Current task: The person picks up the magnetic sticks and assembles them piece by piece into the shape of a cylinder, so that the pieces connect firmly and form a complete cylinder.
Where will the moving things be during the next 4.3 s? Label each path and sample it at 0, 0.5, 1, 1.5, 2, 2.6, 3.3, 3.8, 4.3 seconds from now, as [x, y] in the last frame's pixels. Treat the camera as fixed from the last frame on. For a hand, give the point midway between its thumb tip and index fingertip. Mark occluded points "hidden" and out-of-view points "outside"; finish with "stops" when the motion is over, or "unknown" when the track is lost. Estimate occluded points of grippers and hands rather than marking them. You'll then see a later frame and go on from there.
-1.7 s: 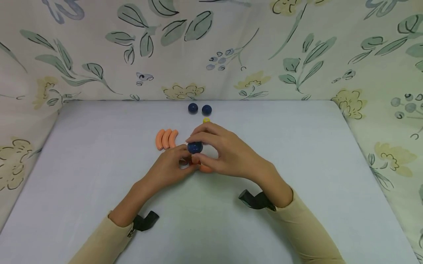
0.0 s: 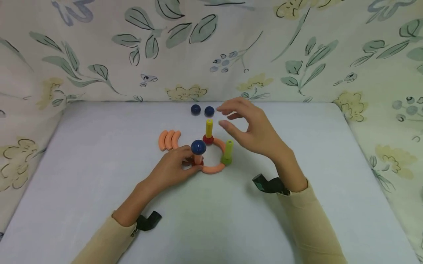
blue magnetic ball: [210, 111] [210, 111] [210, 111] [210, 111] [210, 110] [217, 112] [223, 109] [218, 108] [211, 114]
right hand: [219, 119] [219, 103] [214, 107] [211, 110] [208, 116] [213, 114] [221, 111] [217, 111] [210, 118]

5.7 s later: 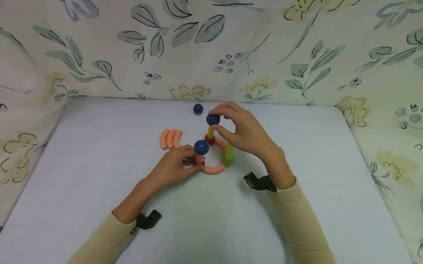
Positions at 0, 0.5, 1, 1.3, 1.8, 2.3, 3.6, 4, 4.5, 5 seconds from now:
left hand: [201, 168] [202, 168] [201, 168] [202, 168] [202, 168] [202, 168] [200, 167] [199, 167] [180, 147] [164, 129]
right hand: [211, 122] [211, 122] [212, 121] [211, 121] [216, 119] [234, 134] [226, 162] stops

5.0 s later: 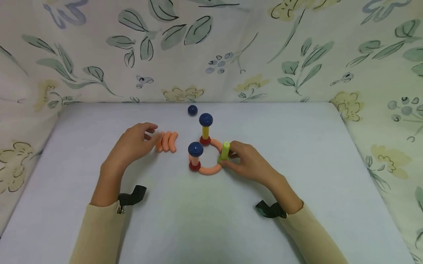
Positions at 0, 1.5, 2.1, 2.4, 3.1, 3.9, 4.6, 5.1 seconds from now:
curved orange magnetic stick: [159, 142] [154, 141] [148, 129] [156, 125] [183, 126] [188, 127] [189, 129] [190, 130]
left hand: [158, 132] [156, 140] [151, 127] [158, 122] [184, 120] [188, 122] stops

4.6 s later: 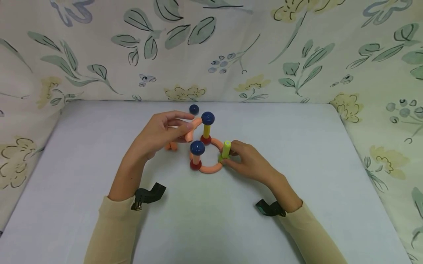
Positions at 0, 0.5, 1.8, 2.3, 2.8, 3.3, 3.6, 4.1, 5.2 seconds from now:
blue magnetic ball: [198, 148] [198, 148] [197, 149] [200, 152] [206, 158] [214, 161] [217, 161] stops
blue magnetic ball: [208, 118] [208, 118] [207, 117] [205, 119] [197, 126] [190, 134] [189, 137] stops
curved orange magnetic stick: [192, 128] [193, 129] [192, 130] [193, 133] [191, 143] [193, 154] [195, 156] [197, 157] [197, 160]
left hand: [191, 122] [193, 122] [205, 139] [204, 141] [196, 147] [187, 154] [189, 157] stops
right hand: [223, 162] [222, 162] [223, 160] [224, 158] [223, 154] [221, 149] [220, 147] [228, 135] [195, 110]

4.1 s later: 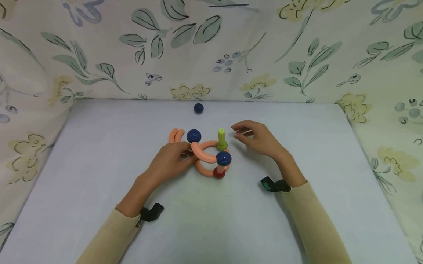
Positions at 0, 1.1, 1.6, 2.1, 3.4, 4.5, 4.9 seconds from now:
blue magnetic ball: [198, 109] [198, 109] [200, 110] [218, 116] [222, 127] stops
right hand: [233, 134] [200, 109] [198, 112] [216, 118] [221, 130] [223, 129] [224, 129]

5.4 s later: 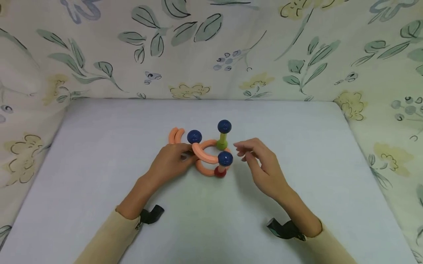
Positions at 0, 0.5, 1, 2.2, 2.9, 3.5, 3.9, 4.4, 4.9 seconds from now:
blue magnetic ball: [225, 158] [225, 158] [228, 159] [239, 147] stops
blue magnetic ball: [194, 137] [194, 137] [195, 139] [201, 145] stops
curved orange magnetic stick: [203, 155] [203, 155] [205, 157] [221, 156] stops
left hand: [196, 156] [196, 156] [197, 158] [202, 164] [184, 139] [172, 132] [170, 135] stops
right hand: [239, 149] [222, 173] [223, 175] [230, 162] stops

